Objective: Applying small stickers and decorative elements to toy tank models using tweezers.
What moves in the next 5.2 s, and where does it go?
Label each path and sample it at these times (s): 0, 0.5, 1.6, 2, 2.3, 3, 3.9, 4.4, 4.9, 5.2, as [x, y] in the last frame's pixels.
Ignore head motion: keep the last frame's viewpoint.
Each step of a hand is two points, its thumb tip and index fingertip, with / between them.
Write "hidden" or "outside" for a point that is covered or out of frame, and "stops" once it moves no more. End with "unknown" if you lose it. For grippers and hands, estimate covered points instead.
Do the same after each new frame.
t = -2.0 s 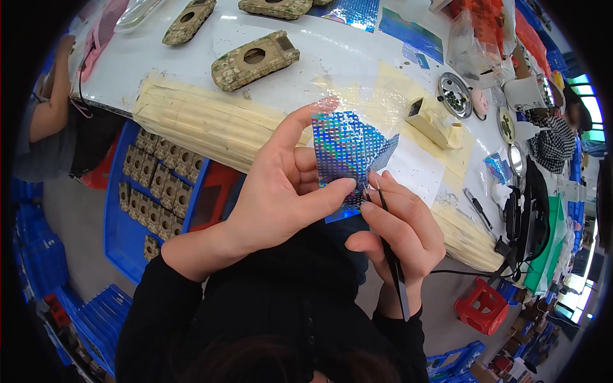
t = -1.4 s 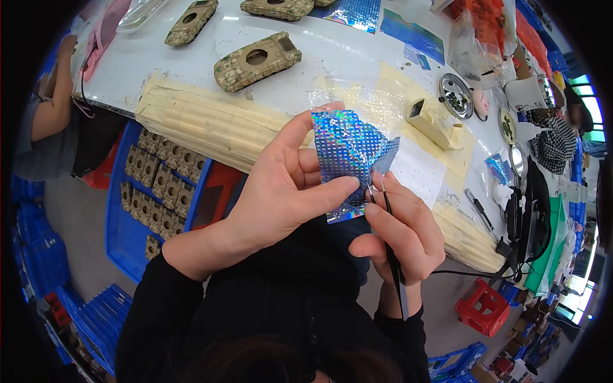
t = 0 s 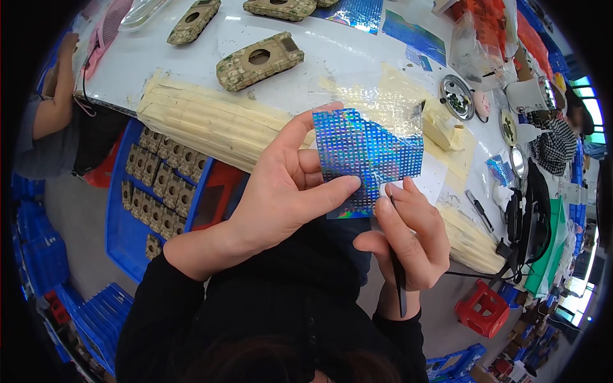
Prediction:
large blue holographic sticker sheet: [367, 153] [365, 156] [363, 154] [345, 140] [350, 138] [345, 137] [344, 137] [362, 159] [369, 168] [370, 168]
black tweezers: [397, 259] [391, 256] [391, 257] [419, 255] [423, 257] [414, 248] [438, 257] [445, 236] [443, 228] [443, 228]
left hand: [352, 184]/[341, 108] [353, 185]/[334, 106] [355, 188]/[334, 104] [339, 168]/[315, 96] [339, 162]/[316, 92] [333, 159]/[311, 90] [333, 163]/[310, 93] [346, 191]/[333, 104] [348, 198]/[341, 110] [350, 196]/[343, 109]
right hand: [347, 237]/[372, 204] [350, 237]/[383, 219] [348, 231]/[379, 216] [383, 235]/[417, 222] [392, 233]/[423, 225] [390, 224]/[413, 216] [404, 259]/[432, 228] [420, 208]/[431, 212] [411, 197]/[430, 209] [413, 196]/[432, 208]

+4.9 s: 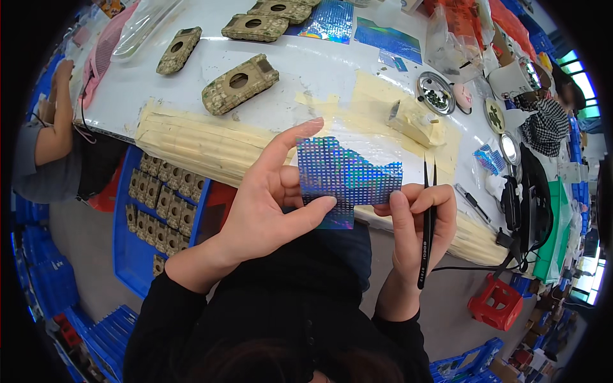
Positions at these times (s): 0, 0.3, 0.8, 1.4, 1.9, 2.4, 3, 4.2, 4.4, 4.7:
large blue holographic sticker sheet: [348, 173] [349, 173] [348, 173] [347, 172] [348, 169] [353, 168] [351, 163] stops
black tweezers: [428, 223] [429, 223] [426, 223] [424, 224] [423, 222] [423, 223] [416, 240] [370, 257] [371, 256] [377, 254]
left hand: [329, 203]/[316, 122] [331, 201]/[318, 120] [330, 202]/[317, 120] [323, 194]/[308, 118] [316, 187]/[303, 117] [316, 187]/[302, 117] [324, 193]/[302, 115] [323, 197]/[305, 113] [324, 197]/[304, 112] [328, 197]/[308, 116]
right hand: [393, 196]/[414, 206] [395, 196]/[415, 205] [395, 197]/[414, 206] [395, 198]/[410, 205] [395, 196]/[410, 204] [396, 194]/[412, 202] [400, 277]/[435, 195] [339, 238]/[348, 222] stops

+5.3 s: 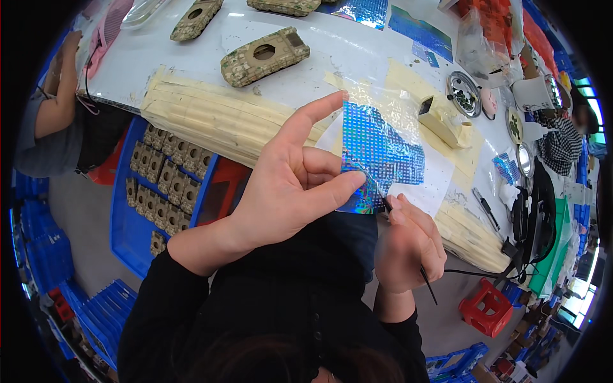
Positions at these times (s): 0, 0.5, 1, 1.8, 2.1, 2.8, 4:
large blue holographic sticker sheet: [379, 151] [375, 138] [411, 173] [471, 224] [466, 215] [466, 208] [466, 208]
black tweezers: [407, 243] [407, 256] [478, 268] [504, 259] [509, 257] [464, 279] [460, 279]
black and silver utility knife: [486, 210] [486, 210] [486, 210] [492, 207] [527, 228] [465, 239] [462, 237]
left hand: [357, 179]/[335, 100] [351, 177]/[321, 84] [371, 204]/[371, 116] [455, 227]/[468, 210] [442, 216]/[465, 211] [432, 239]/[443, 225] [433, 241]/[438, 227]
right hand: [383, 230]/[392, 210] [383, 250]/[398, 220] [489, 271]/[486, 231] [493, 216]/[500, 208] [515, 241]/[521, 232] [454, 258]/[465, 225] [459, 260]/[465, 222]

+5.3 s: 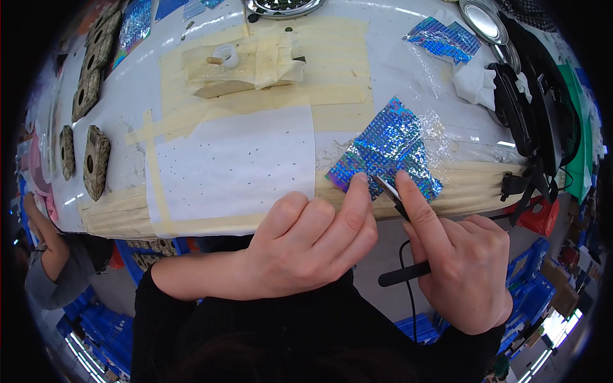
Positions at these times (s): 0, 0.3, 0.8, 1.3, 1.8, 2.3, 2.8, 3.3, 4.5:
black tweezers: [416, 271] [417, 271] [490, 197] [459, 247] [431, 249] [408, 247] [407, 246] [423, 243] [374, 229]
black and silver utility knife: [401, 206] [401, 206] [467, 144] [471, 146] stops
left hand: [359, 220]/[352, 200] [359, 219]/[353, 200] [350, 223]/[354, 196] [353, 226]/[359, 194] [356, 227]/[359, 194] [354, 220]/[358, 194] [355, 219]/[359, 193] [349, 229]/[358, 206] [241, 253]/[241, 177]
right hand: [422, 231]/[406, 176] [424, 231]/[409, 180] [467, 163]/[481, 129] [453, 290]/[457, 203] [391, 224]/[413, 201] [371, 217]/[388, 208] [371, 214]/[387, 206] [375, 222]/[393, 210] [317, 221]/[338, 195]

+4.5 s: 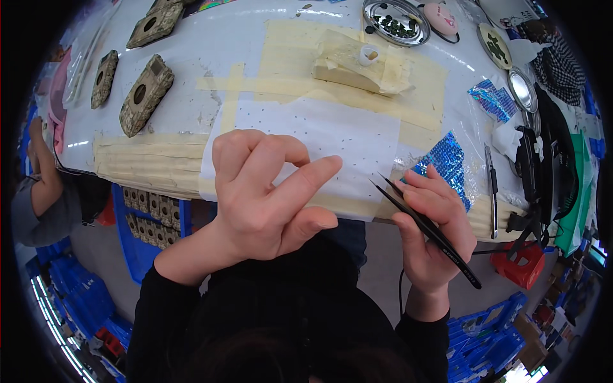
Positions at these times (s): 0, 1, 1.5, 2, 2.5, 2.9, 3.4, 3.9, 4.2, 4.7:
large blue holographic sticker sheet: [446, 164] [446, 164] [442, 172] [441, 176] [461, 204] [469, 227] [462, 237] [457, 231] [457, 231] [450, 235]
black tweezers: [428, 228] [483, 236] [469, 235] [460, 238] [487, 259] [482, 271] [509, 223] [495, 168] [486, 159] [516, 238]
small blue holographic sticker sheet: [492, 100] [492, 100] [492, 100] [492, 100] [492, 100] [492, 100] [492, 100] [492, 100] [493, 95] [486, 150]
left hand: [339, 221]/[328, 157] [259, 222]/[263, 171] [395, 275]/[395, 206] [397, 274]/[396, 207] [380, 284]/[380, 229] [383, 296]/[420, 233] [377, 308]/[419, 265] [376, 299]/[420, 258] [378, 300]/[420, 257] [377, 296]/[413, 258]
right hand: [380, 214]/[406, 196] [449, 220]/[475, 216] [442, 217]/[461, 213] [445, 230]/[453, 214] [465, 234]/[474, 239] [462, 244]/[469, 252] [499, 192]/[511, 193] [468, 143]/[496, 153] [480, 143]/[491, 148] [505, 208]/[514, 220]

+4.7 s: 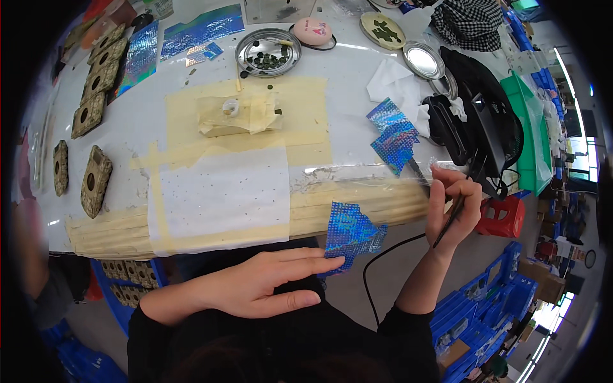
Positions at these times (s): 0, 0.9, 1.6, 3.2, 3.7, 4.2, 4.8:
large blue holographic sticker sheet: [352, 233] [355, 230] [354, 230] [345, 236] [348, 235] [350, 226] [381, 231]
black tweezers: [456, 205] [452, 200] [451, 201] hidden hidden hidden [451, 223]
left hand: [316, 302]/[342, 260] [317, 296]/[340, 255] [316, 295]/[339, 253] [307, 304]/[335, 264] [311, 301]/[338, 262] [310, 309]/[337, 261] [326, 315]/[359, 275]
right hand: [434, 181]/[448, 189] [428, 174]/[441, 184] [427, 171]/[440, 185] unknown

